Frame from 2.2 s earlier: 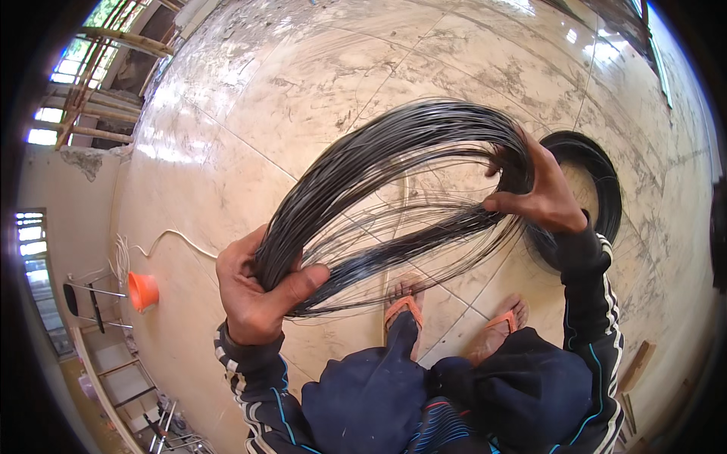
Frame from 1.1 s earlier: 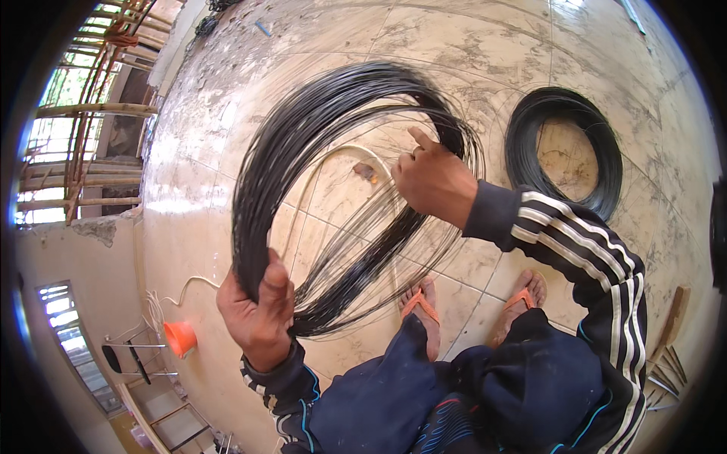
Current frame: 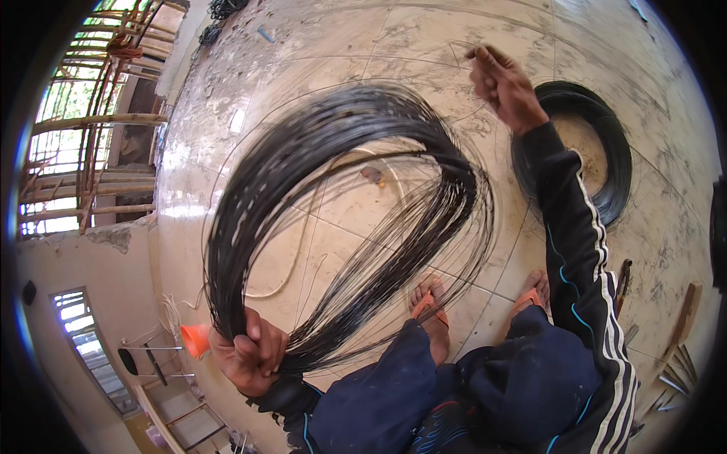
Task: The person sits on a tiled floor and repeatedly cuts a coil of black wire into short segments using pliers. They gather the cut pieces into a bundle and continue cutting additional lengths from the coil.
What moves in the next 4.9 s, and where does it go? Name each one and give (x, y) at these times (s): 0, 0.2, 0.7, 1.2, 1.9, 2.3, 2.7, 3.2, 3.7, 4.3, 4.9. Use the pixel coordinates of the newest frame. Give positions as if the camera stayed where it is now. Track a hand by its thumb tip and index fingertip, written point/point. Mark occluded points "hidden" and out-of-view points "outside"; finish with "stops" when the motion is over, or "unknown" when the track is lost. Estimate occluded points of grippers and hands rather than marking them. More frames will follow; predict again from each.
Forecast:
loose coil of black wire: (346, 221) (368, 231) (349, 225) (345, 231) (354, 248) (345, 231) (362, 207) (381, 196) (390, 213) (388, 209) (352, 225)
left hand: (228, 347)/(256, 331) (253, 343)/(272, 327) (248, 340)/(273, 324) (248, 331)/(272, 321) (369, 289)/(354, 279) (343, 323)/(340, 269) (334, 312)/(339, 255) (326, 245)/(334, 244) (357, 236)/(354, 233) (388, 232)/(376, 205) (224, 198)/(257, 145)
right hand: (481, 52)/(463, 61) (511, 28)/(505, 36) (456, 74)/(425, 77) (520, 21)/(508, 17) (349, 194)/(312, 189) (343, 118)/(318, 110) (419, 59)/(378, 44) (426, 84)/(413, 68) (432, 139)/(405, 93) (399, 198)/(370, 187) (421, 112)/(373, 105)

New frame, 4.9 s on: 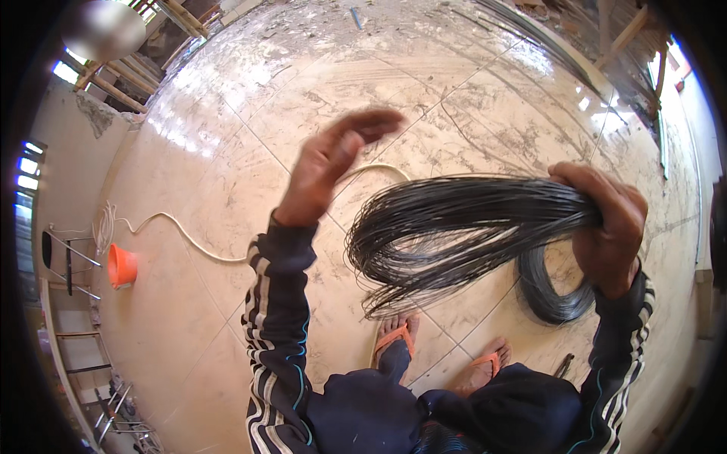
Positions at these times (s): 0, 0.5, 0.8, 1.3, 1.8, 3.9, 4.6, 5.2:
loose coil of black wire: (468, 236) (473, 234) (479, 210) (491, 204) (487, 191) (352, 195) (408, 236) (426, 267)
left hand: (356, 136)/(389, 112) (330, 117)/(428, 112) (354, 201)/(467, 182) (449, 210)/(474, 197) (516, 155)/(501, 187) (226, 100)/(257, 135) (365, 368)/(344, 362) (368, 266)/(348, 264)
right hand: (568, 191)/(559, 171) (572, 194)/(572, 166) (597, 137)/(598, 110) (580, 128)/(576, 112) (538, 135)/(538, 122) (478, 256)/(473, 245) (489, 174)/(442, 163) (490, 301)/(472, 249)

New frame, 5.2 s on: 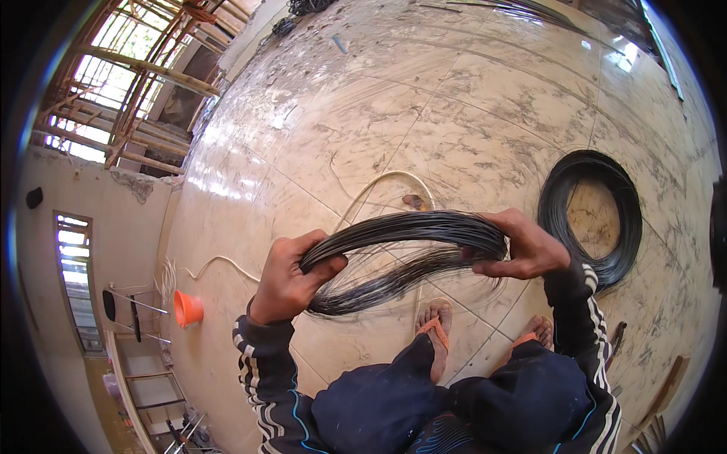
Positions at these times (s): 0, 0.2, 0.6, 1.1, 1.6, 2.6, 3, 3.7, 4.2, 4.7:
loose coil of black wire: (403, 255) (402, 245) (386, 238) (394, 215) (387, 220) (304, 305) (329, 320) (317, 296) (330, 295) (331, 296)
left hand: (344, 261)/(333, 263) (343, 259)/(332, 256) (315, 255)/(305, 243) (345, 273)/(338, 228) (401, 225)/(386, 187) (247, 335)/(263, 355) (287, 340)/(301, 359) (265, 316)/(282, 337) (281, 310)/(295, 330) (293, 321)/(310, 341)
right hand: (482, 278)/(457, 231) (469, 252)/(453, 192) (474, 247)/(480, 221) (462, 162)/(436, 151) (396, 181)/(370, 174) (330, 279)/(286, 251) (446, 203)/(441, 186) (451, 164)/(447, 168) (458, 213)/(463, 208) (425, 159)/(418, 159)

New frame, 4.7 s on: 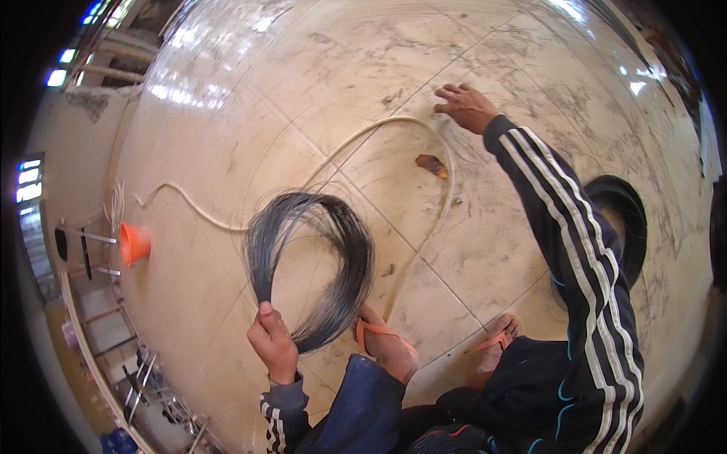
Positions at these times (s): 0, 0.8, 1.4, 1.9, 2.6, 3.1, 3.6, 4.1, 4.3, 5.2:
loose coil of black wire: (310, 270) (310, 234) (390, 239) (396, 250) (405, 257) (398, 260) (371, 236) (363, 223) (365, 218) (376, 214)
left hand: (260, 303)/(281, 326) (253, 271)/(282, 299) (344, 270)/(359, 276) (382, 276)/(380, 275) (396, 306)/(388, 298) (381, 291)/(374, 286) (358, 261)/(353, 263) (355, 262)/(351, 248) (354, 258)/(348, 252) (360, 256)/(352, 252)
right hand: (452, 110)/(442, 106) (522, 181)/(508, 169) (443, 270)/(434, 256) (424, 303)/(424, 294) (411, 354)/(375, 257) (392, 320)/(387, 265) (400, 282)/(382, 260) (382, 269)/(373, 258) (376, 263)/(372, 255) (384, 265)/(373, 253)

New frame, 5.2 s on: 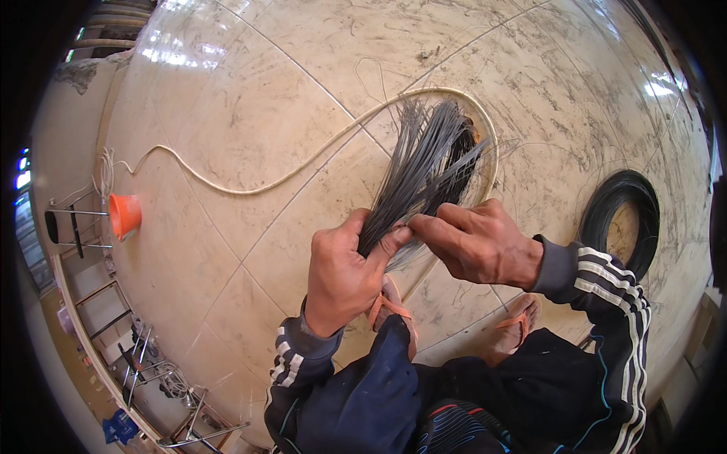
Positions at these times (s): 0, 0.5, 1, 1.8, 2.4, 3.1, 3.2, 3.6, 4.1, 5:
loose coil of black wire: (423, 182) (419, 184) (403, 196) (398, 176) (464, 197) (324, 155) (305, 165) (276, 174) (299, 178) (466, 196)
left hand: (403, 231)/(389, 225) (403, 212)/(382, 217) (389, 207)/(361, 212) (368, 184)/(361, 185) (428, 196)/(419, 202) (243, 172)/(259, 192) (219, 183)/(235, 202) (192, 202)/(208, 213) (266, 175)/(285, 188) (417, 209)/(424, 190)
right hand: (428, 241)/(419, 228) (444, 216)/(433, 209) (523, 218)/(503, 201) unknown

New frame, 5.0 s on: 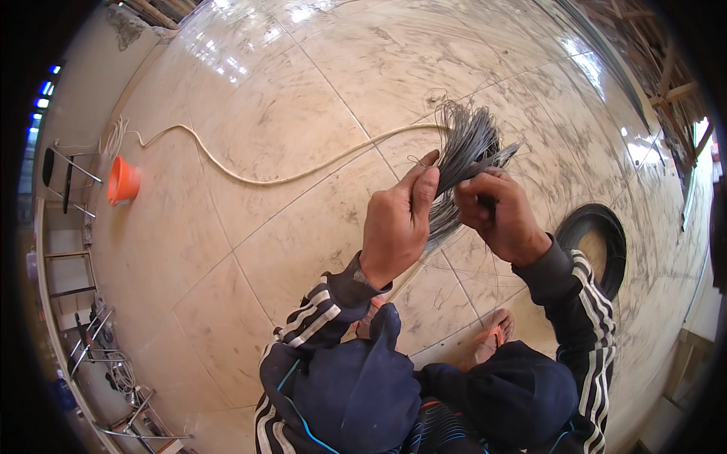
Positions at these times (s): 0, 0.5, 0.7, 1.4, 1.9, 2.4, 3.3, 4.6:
loose coil of black wire: (463, 170) (415, 140) (378, 145) (402, 131) (411, 143) (398, 131) (403, 127) (393, 156)
left hand: (431, 172)/(432, 173) (418, 149)/(415, 141) (403, 159)/(402, 145) (432, 132)/(427, 133) (449, 154)/(444, 155) (438, 127)/(433, 131) (447, 117)/(430, 106) (421, 160)/(437, 178)
right hand: (464, 182)/(478, 196) (442, 176)/(430, 175) (423, 175)/(415, 164) (434, 128)/(424, 133) (436, 138)/(424, 136) (416, 121)/(412, 109) (444, 105)/(411, 108) (459, 180)/(440, 160)

